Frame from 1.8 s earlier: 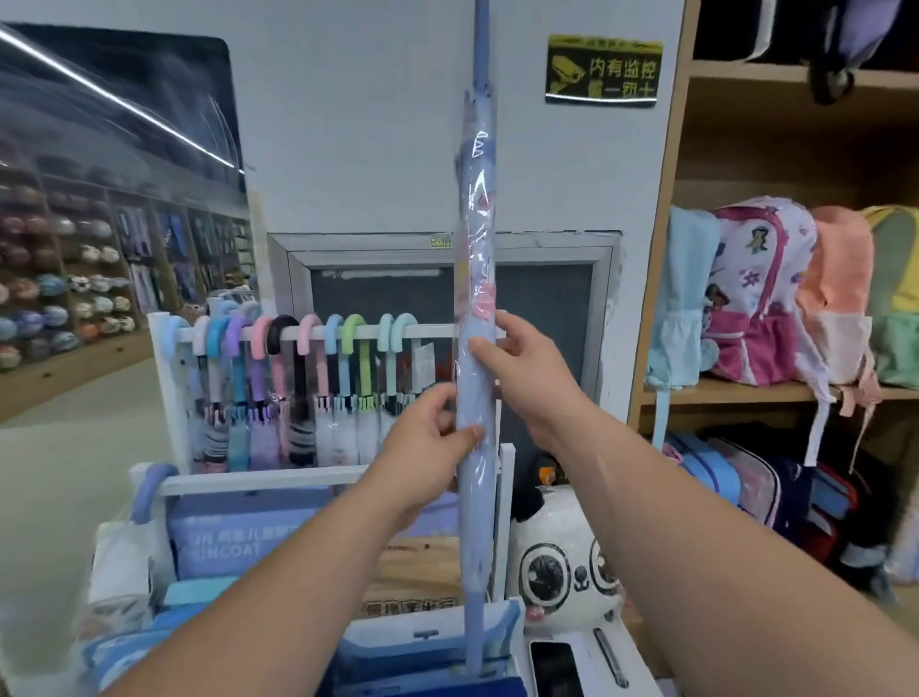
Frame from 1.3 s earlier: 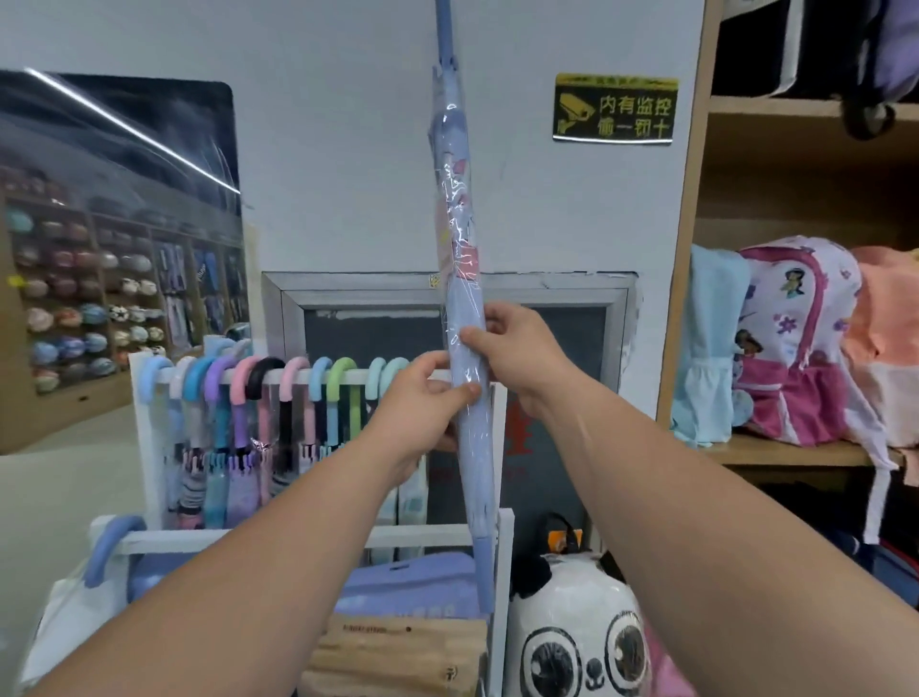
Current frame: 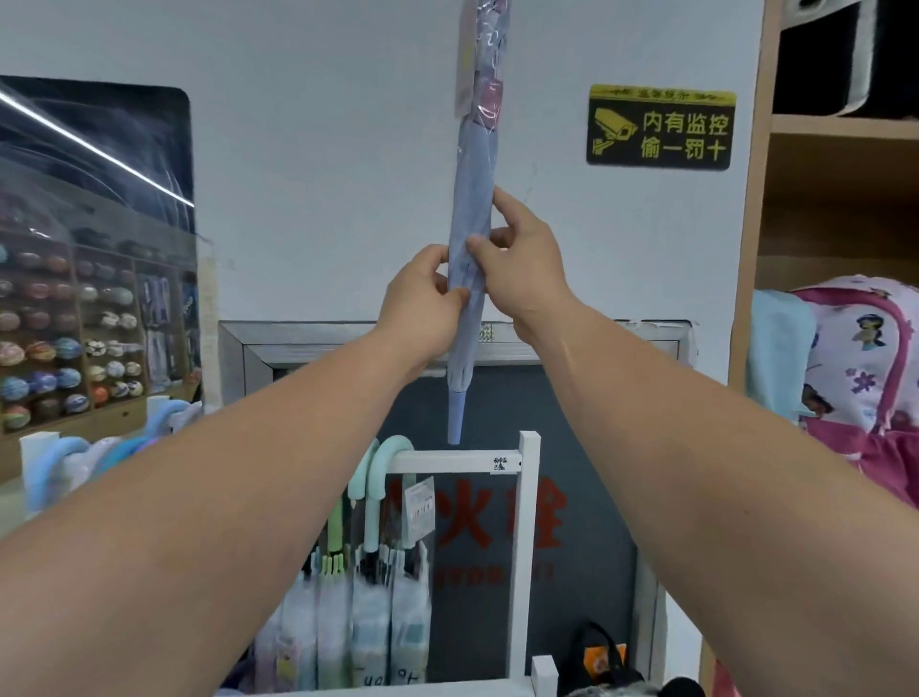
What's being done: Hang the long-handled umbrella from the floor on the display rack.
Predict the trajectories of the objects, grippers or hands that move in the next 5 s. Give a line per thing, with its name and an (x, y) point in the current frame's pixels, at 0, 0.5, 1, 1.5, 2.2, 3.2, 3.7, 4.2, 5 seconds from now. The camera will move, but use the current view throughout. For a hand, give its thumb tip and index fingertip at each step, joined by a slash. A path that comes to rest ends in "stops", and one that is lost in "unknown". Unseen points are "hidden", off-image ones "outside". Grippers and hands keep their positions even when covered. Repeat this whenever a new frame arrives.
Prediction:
lavender long-handled umbrella: (481, 104) (465, 219) (451, 293) (462, 366) (459, 455) (457, 546) (443, 576) (448, 629) (445, 669)
left hand: (468, 283)/(469, 265) (460, 367)/(464, 345) (456, 310)/(446, 299) (471, 390)/(459, 377) (459, 366)/(458, 353) (451, 394)/(455, 380) (455, 429)/(453, 423) (429, 365)/(439, 354) (435, 450)/(440, 438)
right hand: (476, 238)/(487, 190) (473, 331)/(474, 292) (452, 396)/(458, 359) (451, 325)/(453, 319) (455, 418)/(446, 392) (445, 435)/(453, 421) (451, 338)/(451, 321) (426, 412)/(430, 391) (421, 491)/(429, 460)

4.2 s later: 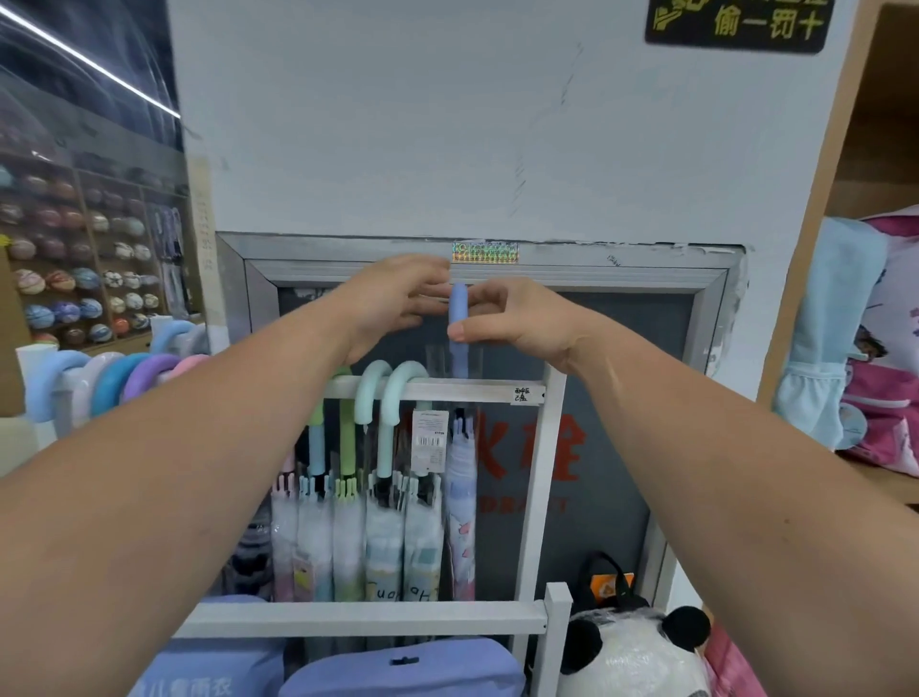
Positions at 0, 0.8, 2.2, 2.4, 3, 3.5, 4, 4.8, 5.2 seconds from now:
lavender long-handled umbrella: (461, 553) (457, 587) (464, 557) stops
left hand: (448, 283)/(459, 273) (452, 377)/(458, 366) outside outside outside outside outside outside outside
right hand: (444, 334)/(448, 314) (437, 418)/(445, 388) outside outside unknown

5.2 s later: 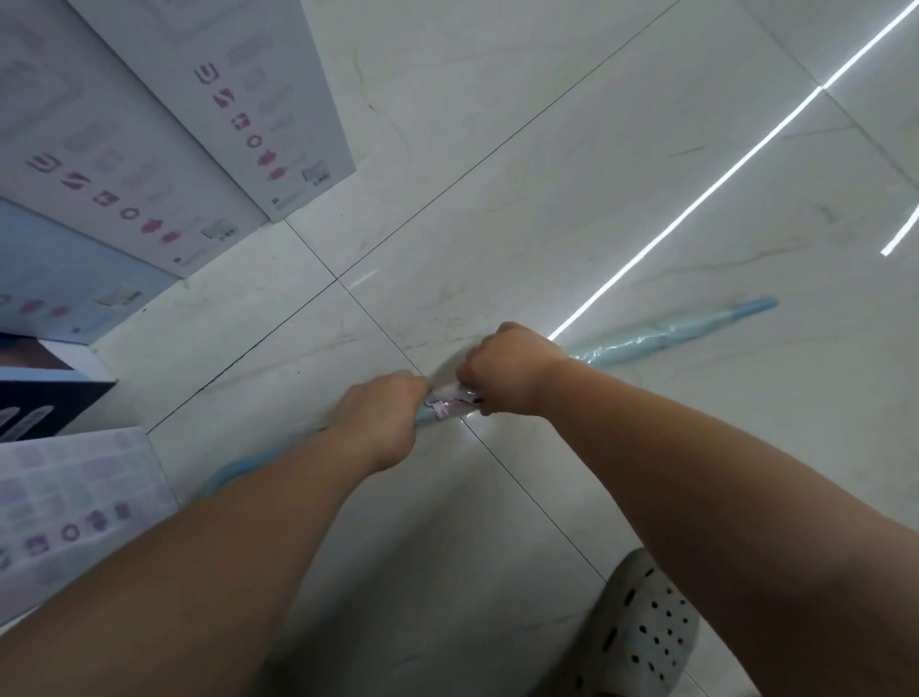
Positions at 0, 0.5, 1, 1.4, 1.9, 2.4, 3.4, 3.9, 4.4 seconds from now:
mint-blue long-handled umbrella with pink print: (467, 398) (822, 373) hidden hidden hidden hidden hidden hidden hidden
left hand: (402, 418)/(425, 402) (658, 492)/(642, 354) unknown
right hand: (479, 400)/(478, 387) outside/(853, 339) unknown

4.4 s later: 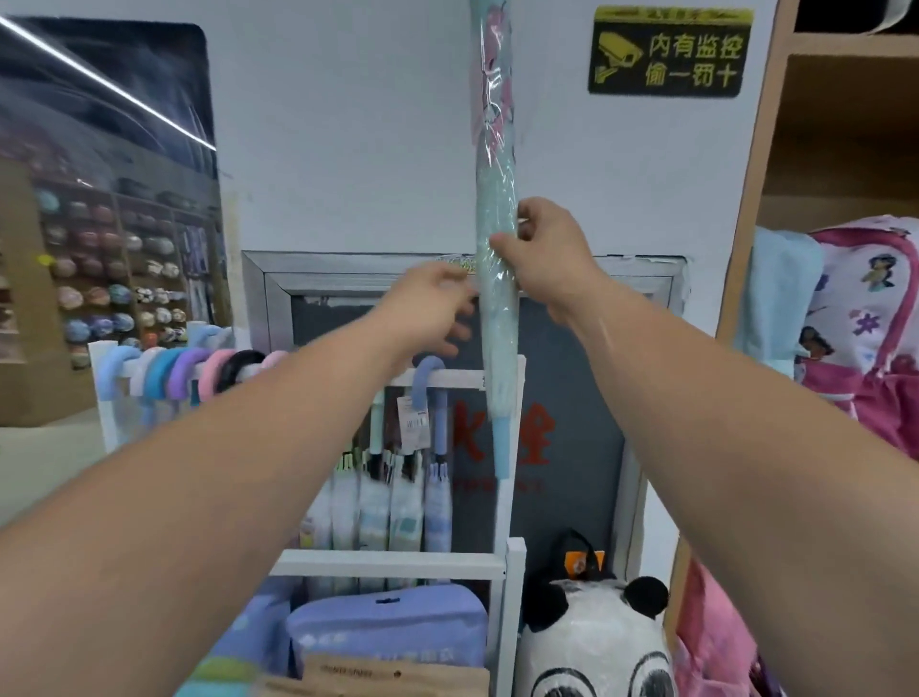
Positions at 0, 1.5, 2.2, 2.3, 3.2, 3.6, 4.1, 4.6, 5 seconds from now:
mint-blue long-handled umbrella with pink print: (495, 86) (489, 150) (484, 245) (483, 268) (475, 372) (470, 400) (462, 447) (470, 473) (470, 486)
left hand: (473, 280)/(472, 277) (489, 222)/(479, 219) (487, 289)/(481, 277) (488, 306)/(481, 297) (486, 279)/(474, 264) (482, 312)/(479, 293) (483, 355)/(468, 350) (486, 259)/(478, 242) (485, 293)/(478, 276)
right hand: (494, 236)/(497, 223) (473, 288)/(482, 271) (486, 328)/(481, 308) (498, 292)/(488, 279) (472, 340)/(476, 329) (489, 323)/(477, 297) (469, 329)/(467, 314) (467, 367)/(469, 353) (490, 344)/(480, 317)

